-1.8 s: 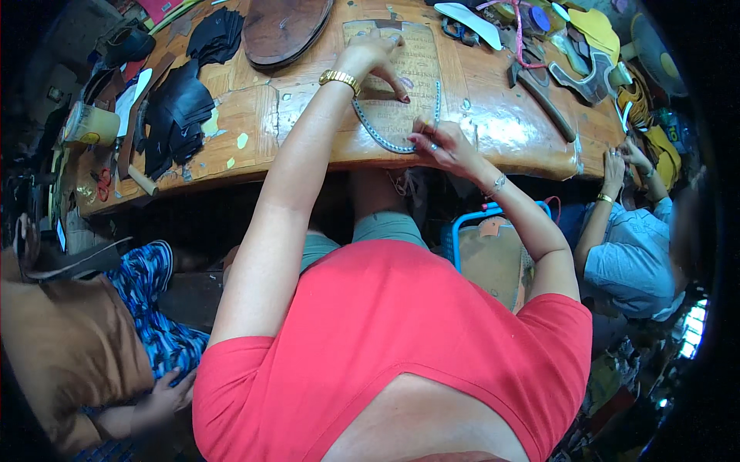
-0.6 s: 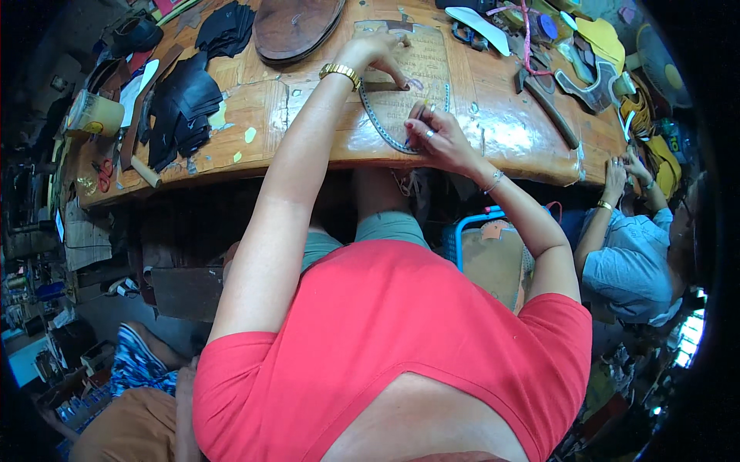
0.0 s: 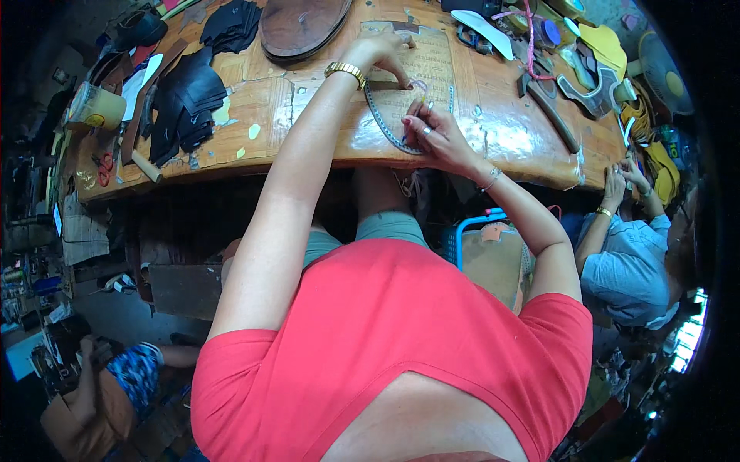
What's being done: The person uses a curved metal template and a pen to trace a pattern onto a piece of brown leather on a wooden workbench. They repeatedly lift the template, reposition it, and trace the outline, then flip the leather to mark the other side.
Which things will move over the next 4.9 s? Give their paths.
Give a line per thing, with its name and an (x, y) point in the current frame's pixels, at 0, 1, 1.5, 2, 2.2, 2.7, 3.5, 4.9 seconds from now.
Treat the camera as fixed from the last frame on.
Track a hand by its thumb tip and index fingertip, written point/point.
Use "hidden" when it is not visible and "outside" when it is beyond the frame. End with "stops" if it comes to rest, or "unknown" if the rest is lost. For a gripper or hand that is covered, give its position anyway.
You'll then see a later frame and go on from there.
pen: (415, 115) (406, 106) (394, 118) (397, 95) (387, 110) (388, 89) (390, 80) (385, 83)
left hand: (403, 88)/(409, 45) (401, 86)/(408, 44) (401, 85)/(410, 44) (395, 76)/(405, 44) (395, 72)/(406, 46) (393, 69)/(405, 44) stops
right hand: (406, 125)/(410, 129) (396, 116)/(399, 118) (387, 119)/(391, 118) (385, 105)/(389, 108) (381, 118)/(385, 115) (380, 97)/(383, 99) (382, 82)/(383, 90) (373, 93)/(380, 93)

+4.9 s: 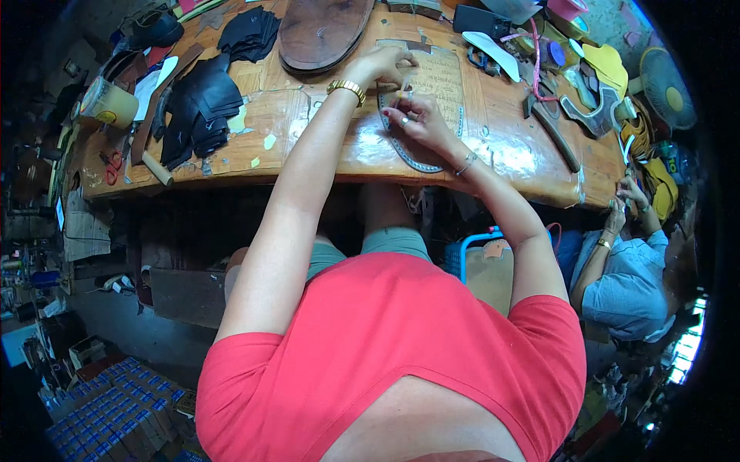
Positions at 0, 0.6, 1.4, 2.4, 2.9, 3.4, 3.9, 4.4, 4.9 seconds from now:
tan curved template with metal edge: (429, 91) (429, 91) (429, 91) (429, 91) (429, 91) (429, 91) (429, 91) (428, 106) (441, 124)
pen: (399, 102) (399, 98) (387, 95) (397, 83) (389, 75) (395, 76) (393, 72) (468, 68) (474, 90)
left hand: (403, 86)/(414, 63) (403, 80)/(413, 64) (391, 72)/(408, 63) (391, 74)/(405, 61) (390, 76)/(405, 63) (391, 77)/(403, 62) (392, 76)/(403, 62) (389, 78)/(404, 64) (394, 88)/(404, 62)
right hand: (388, 111)/(393, 112) (389, 105)/(392, 108) (381, 106)/(390, 106) (387, 90)/(388, 94) (380, 91)/(381, 89) (386, 85)/(388, 87) (382, 83)/(389, 84) (463, 67)/(457, 65) (453, 88)/(463, 84)

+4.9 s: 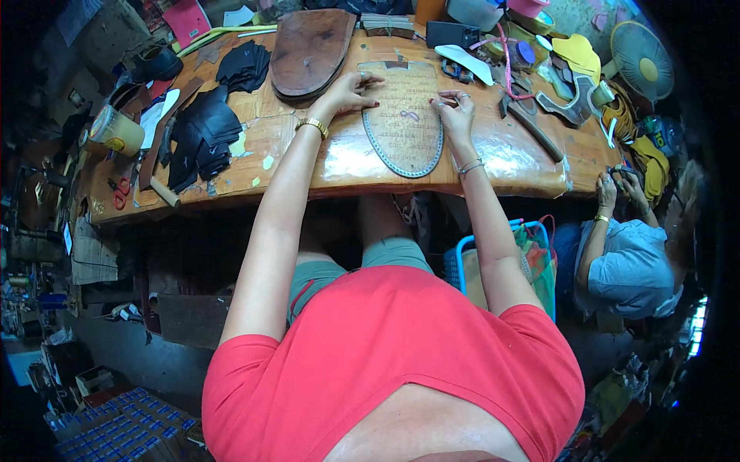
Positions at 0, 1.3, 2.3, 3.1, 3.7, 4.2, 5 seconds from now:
tan curved template with metal edge: (402, 118) (445, 100) (478, 123) (474, 123) stops
pen: (451, 99) (475, 102) (518, 133) (519, 139) (518, 134) hidden hidden
brown leather piece: hidden (383, 104) (379, 120) (313, 53) stops
left hand: (377, 107)/(384, 82) (364, 76)/(374, 82) (353, 108)/(344, 78) (291, 42)/(287, 24) (285, 41)/(272, 24) (204, 231)/(196, 217) (275, 314)/(253, 303)
right hand: (431, 100)/(441, 95) (461, 95)/(473, 96) (506, 125)/(513, 124) (505, 131)/(512, 130) (503, 126)/(509, 125) (502, 119)/(506, 116) (503, 108)/(505, 105)

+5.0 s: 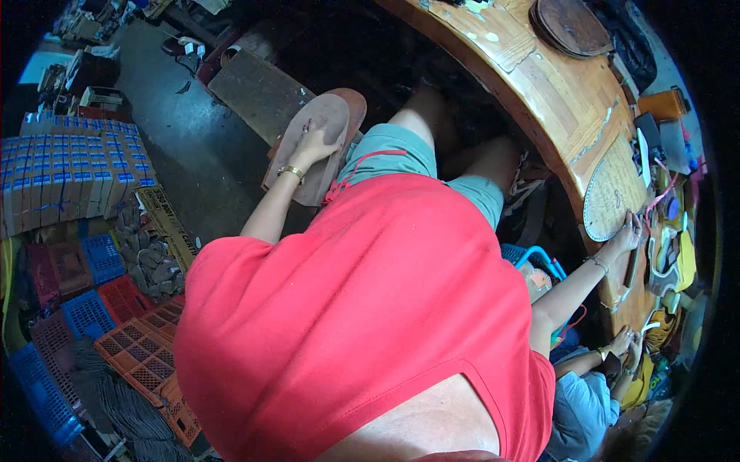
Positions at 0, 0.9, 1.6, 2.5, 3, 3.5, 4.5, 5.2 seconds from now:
tan curved template with metal edge: (613, 191) (612, 196) (612, 205) (623, 208) (623, 208) (623, 208) (623, 208) (610, 208)
pen: hidden (630, 230) (622, 243) (638, 180) (597, 100) (599, 103) (609, 118) (624, 245)
brown leather piece: (310, 144) (567, 69) (593, 131) (599, 122) stops
left hand: (335, 146)/(325, 121) (574, 90)/(582, 93) (581, 173)/(612, 172) (549, 138)/(582, 82) (556, 139)/(580, 77) (556, 139)/(579, 76) (556, 141)/(579, 80) (555, 141)/(580, 82)
right hand: (629, 213)/(632, 213) (625, 218)/(629, 220) (623, 228)/(626, 232) (639, 170)/(640, 162) (584, 93)/(583, 94) (586, 98)/(587, 101) (603, 110)/(601, 110) (621, 230)/(623, 240)

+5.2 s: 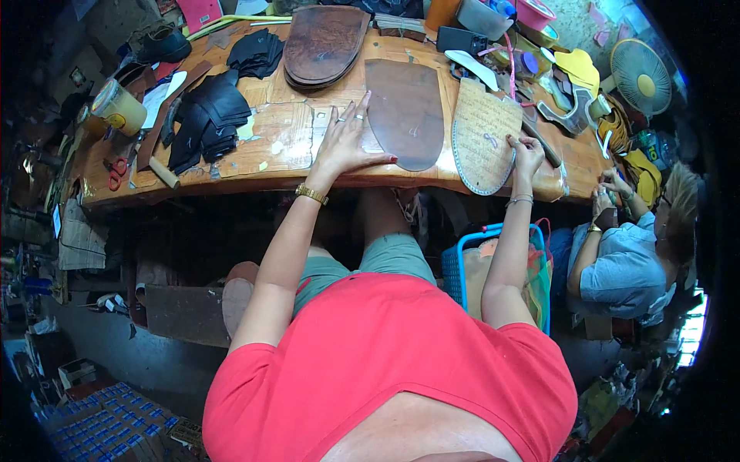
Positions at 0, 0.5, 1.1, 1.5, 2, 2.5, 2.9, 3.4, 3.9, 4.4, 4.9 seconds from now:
tan curved template with metal edge: (486, 136) (422, 109) (404, 111) stops
pen: (524, 142) (469, 99) (449, 102) (453, 106) (454, 125) (452, 138) stops
right hand: (510, 136)/(519, 140) (454, 94)/(463, 91) (430, 100)/(440, 99) (429, 112)/(440, 104) (429, 135)/(443, 120) (428, 165)/(442, 131) stops

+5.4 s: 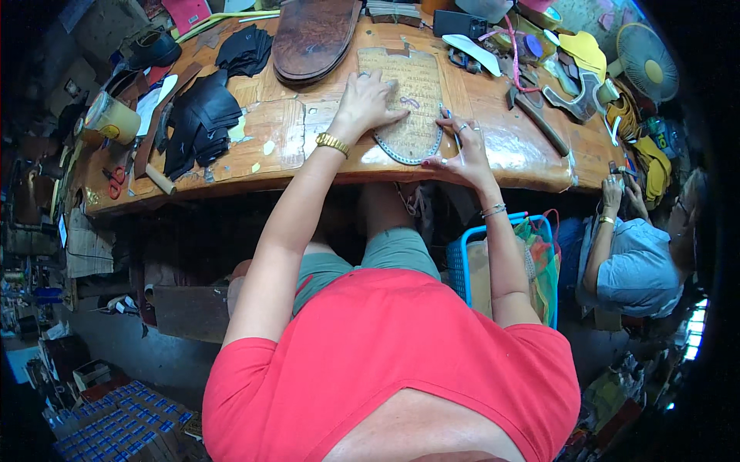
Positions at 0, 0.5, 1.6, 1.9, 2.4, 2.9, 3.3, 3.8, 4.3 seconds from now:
pen: (453, 131) (462, 103) (370, 31) (391, 28) (397, 33) (407, 35) (420, 36) (419, 39) (449, 38)
left hand: (406, 114)/(389, 85) (415, 109)/(399, 74) (414, 115)/(394, 73) (414, 115)/(398, 73) stops
right hand: (427, 160)/(446, 112) (446, 109)/(445, 106) (362, 41)/(363, 40) (379, 42)/(381, 41) (387, 42)/(389, 41) (398, 49)/(398, 46) (411, 49)/(413, 48) (412, 43)/(414, 42) (438, 49)/(439, 52)

